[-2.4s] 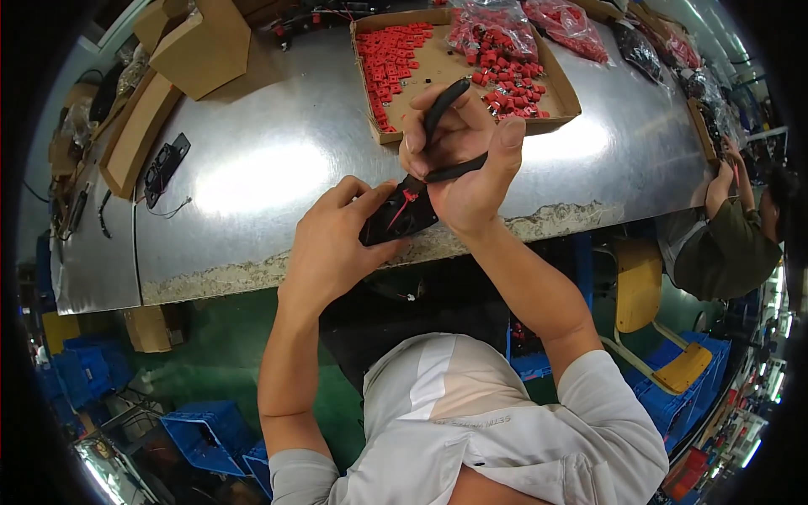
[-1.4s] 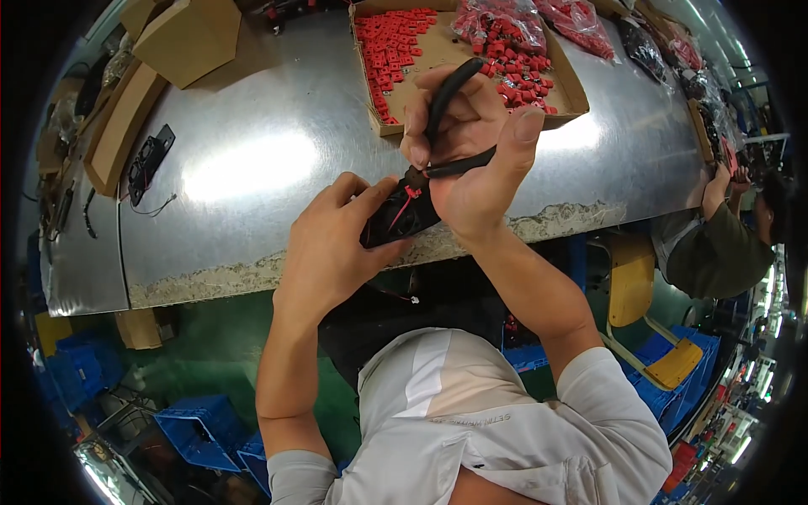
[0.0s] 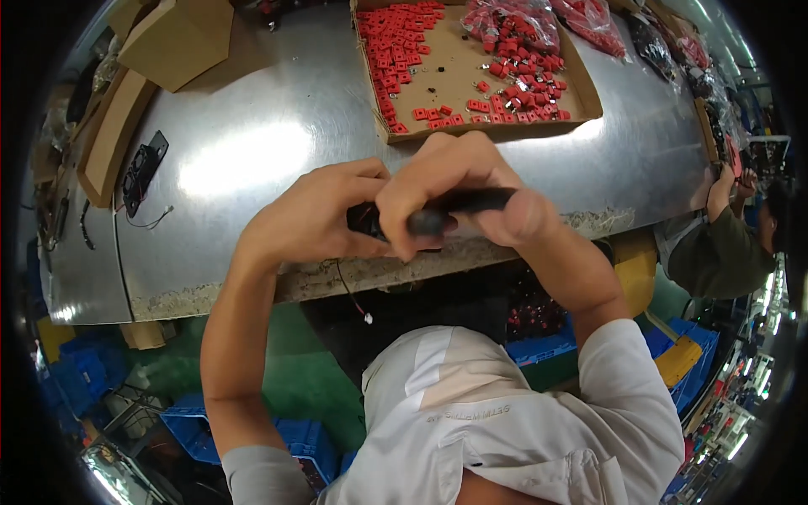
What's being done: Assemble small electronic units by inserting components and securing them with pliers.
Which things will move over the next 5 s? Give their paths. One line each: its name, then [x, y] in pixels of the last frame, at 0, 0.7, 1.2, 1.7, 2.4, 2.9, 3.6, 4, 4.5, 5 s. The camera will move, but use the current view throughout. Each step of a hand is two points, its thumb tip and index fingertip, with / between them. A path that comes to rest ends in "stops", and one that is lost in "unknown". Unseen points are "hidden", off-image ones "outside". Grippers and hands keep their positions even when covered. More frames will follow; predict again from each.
black-handled cutting pliers: [444, 212] [473, 168] [464, 176] [493, 195] [486, 204] [417, 88] [516, 173] stops
black fan plate with wires: [374, 221] [413, 239] [415, 243] [412, 232] [408, 235] [408, 252] [506, 221] [611, 158] [698, 127] [698, 127]
left hand: [383, 257]/[395, 209] [404, 262]/[405, 199] [408, 261]/[405, 199] [408, 256]/[402, 193] [411, 260]/[403, 199] [385, 254]/[384, 197] [439, 231]/[441, 153] [337, 227]/[327, 176] [244, 225]/[230, 202] [223, 205]/[204, 180]
right hand: [567, 191]/[403, 239] [630, 154]/[476, 78] [607, 166]/[456, 116] [643, 258]/[517, 128] [628, 258]/[497, 163] [475, 123]/[426, 81] [494, 212]/[485, 155] [624, 167]/[624, 158] [582, 184]/[584, 164] [513, 55]/[517, 42]

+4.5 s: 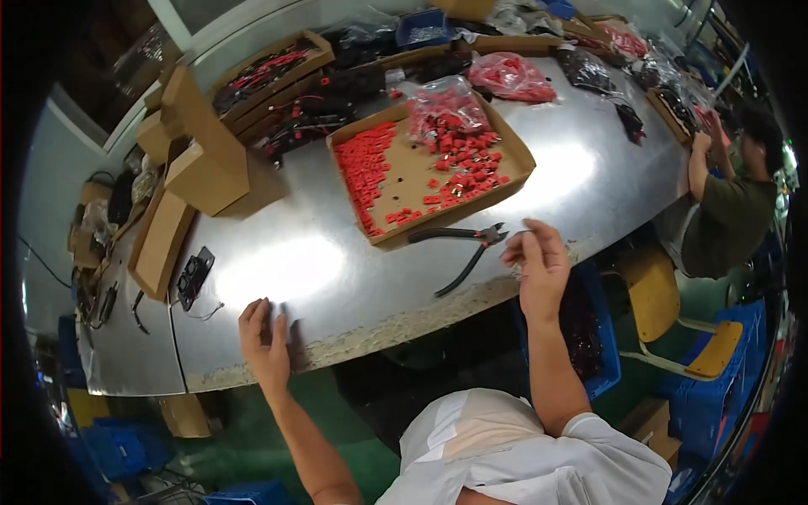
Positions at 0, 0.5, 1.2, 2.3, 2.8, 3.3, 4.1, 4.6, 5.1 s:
black fan plate with wires: [193, 278] [193, 278] [264, 275] [387, 269] [355, 333] [363, 327] [387, 307] stops
red socket with metal pins: hidden hidden [423, 265] hidden [394, 293] [387, 303] [394, 293] [400, 290] [400, 289]
left hand: [279, 319]/[267, 303] [262, 304]/[245, 287] [239, 291]/[231, 269] [380, 299]/[365, 244] [340, 346]/[347, 289] [385, 355]/[352, 292] [394, 329]/[382, 285] stops
right hand: [527, 232]/[525, 214] [455, 146]/[455, 133] [427, 279]/[427, 257] [394, 273]/[388, 253] [402, 301]/[390, 274] [391, 310]/[381, 297] [409, 295]/[401, 282] stops

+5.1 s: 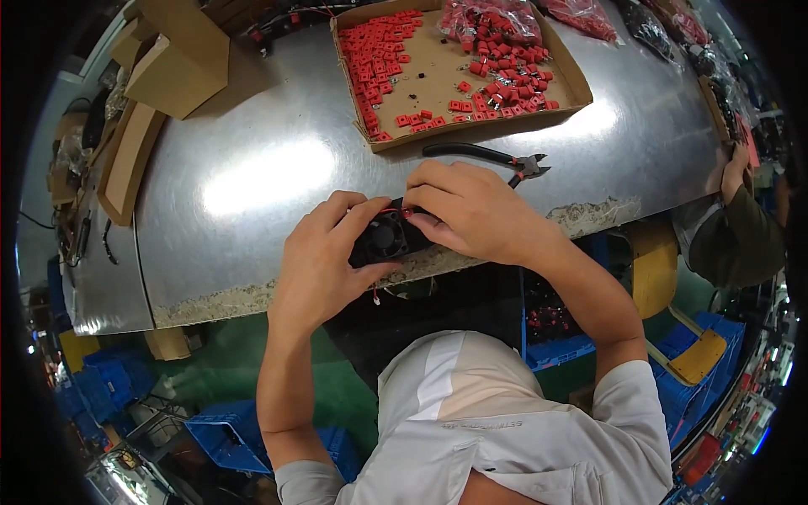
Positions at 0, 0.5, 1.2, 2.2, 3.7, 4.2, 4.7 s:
black-handled cutting pliers: [508, 164] [508, 164] [508, 164] [508, 164] [508, 164] [541, 163] [453, 174]
small red square retainer: hidden hidden hidden [394, 113] [402, 208] [407, 205] [409, 205]
right hand: [422, 223]/[416, 204] [406, 281]/[388, 257] [415, 215]/[412, 199] [400, 108]/[402, 97] [461, 239]/[454, 173] [567, 154]/[513, 109] [579, 103]/[441, 113]

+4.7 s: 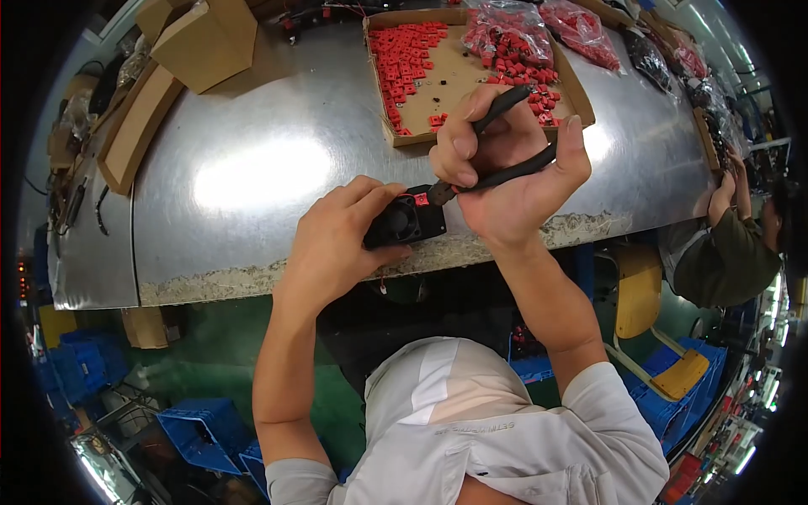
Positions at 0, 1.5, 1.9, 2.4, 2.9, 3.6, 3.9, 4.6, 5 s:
black-handled cutting pliers: [477, 167] [476, 174] [473, 173] [477, 184] [430, 240] [481, 137] [463, 147] [457, 145] [452, 141]
black fan plate with wires: [407, 218] [405, 216] [405, 216] [405, 217] [377, 212] [403, 195] [414, 211] stops
small red square retainer: [422, 199] [419, 197] [419, 198] [418, 198] [419, 190] [419, 179] [425, 192] stops
left hand: [397, 252]/[399, 192] [395, 251]/[395, 188] [396, 251]/[397, 189] [400, 250]/[399, 191] [371, 236]/[400, 182] [398, 234]/[401, 172] [415, 246]/[404, 184] stops
right hand: [592, 114]/[475, 109] [602, 159]/[478, 106] [601, 159]/[478, 112] [594, 182]/[459, 136] [478, 289]/[394, 254] [596, 92]/[456, 78] [579, 104]/[437, 88] [561, 109]/[421, 97] [550, 77]/[422, 104]

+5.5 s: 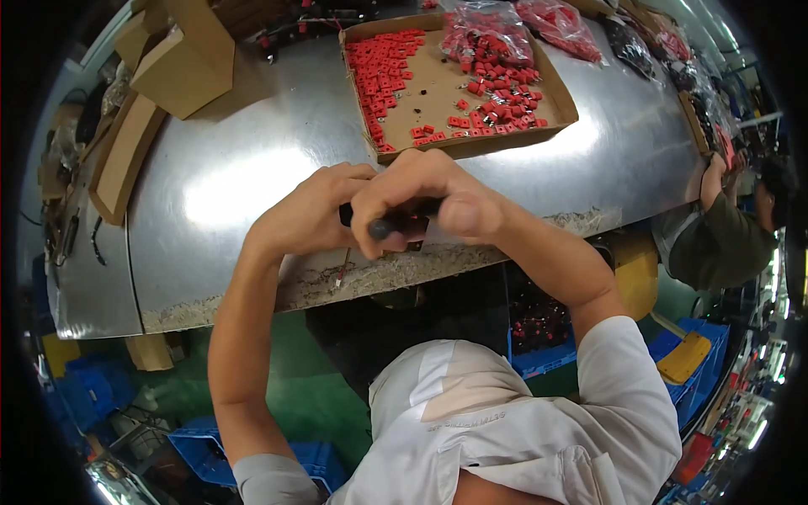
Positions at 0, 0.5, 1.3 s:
black-handled cutting pliers: [407, 217] [469, 192] [482, 230]
black fan plate with wires: [366, 217] [404, 239] [406, 233]
left hand: [377, 249]/[384, 208] [404, 270]/[397, 211] [411, 265]/[395, 209]
right hand: [471, 204]/[370, 241] [598, 152]/[451, 118] [596, 256]/[472, 187]

